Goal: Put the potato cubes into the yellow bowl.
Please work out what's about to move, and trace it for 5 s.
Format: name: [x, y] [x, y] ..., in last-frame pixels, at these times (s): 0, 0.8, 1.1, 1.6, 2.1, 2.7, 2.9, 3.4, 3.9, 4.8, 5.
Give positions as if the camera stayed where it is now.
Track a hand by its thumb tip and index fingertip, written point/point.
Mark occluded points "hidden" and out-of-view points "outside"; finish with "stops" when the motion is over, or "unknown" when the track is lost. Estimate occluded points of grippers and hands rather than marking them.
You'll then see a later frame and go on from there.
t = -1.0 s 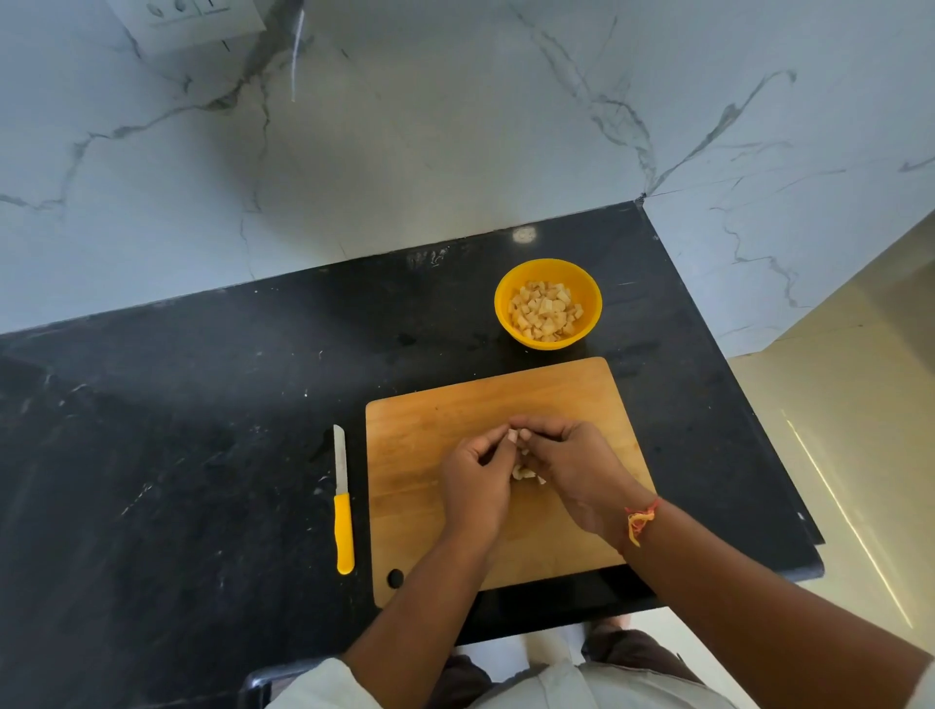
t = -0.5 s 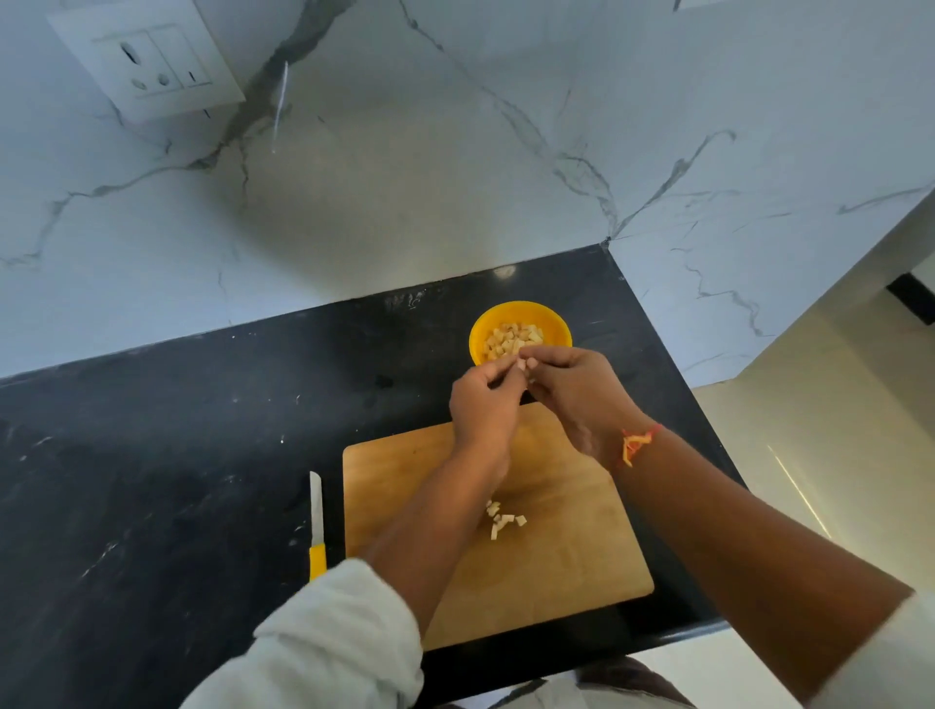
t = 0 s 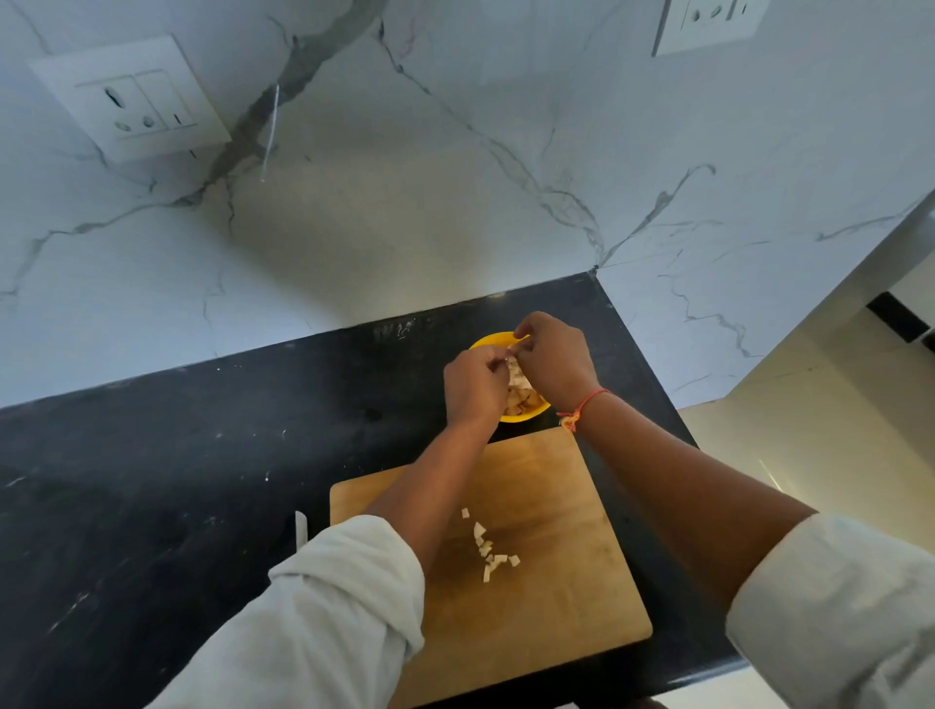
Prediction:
handful of pale potato cubes: [489, 553] [489, 553] [489, 553] [488, 556] [482, 549] [487, 546] [484, 545] [493, 488] [511, 375] hidden hidden
left hand: [498, 361]/[505, 348] [501, 362]/[506, 345] [484, 467]/[493, 452] [478, 540]/[492, 517] [485, 558]/[494, 535] [492, 549]/[496, 535] [493, 546]/[490, 535] [504, 479]/[500, 470] [500, 376]/[505, 352] [474, 555]/[479, 546] [473, 558]/[476, 546]
right hand: [523, 344]/[515, 339] [536, 347]/[519, 344] [519, 484]/[512, 474] [489, 575]/[496, 541] [491, 543]/[480, 534] [488, 549]/[475, 538] [488, 551]/[476, 541] [497, 489]/[488, 476] [538, 375]/[509, 356] [489, 547]/[478, 540] [483, 545]/[474, 538]

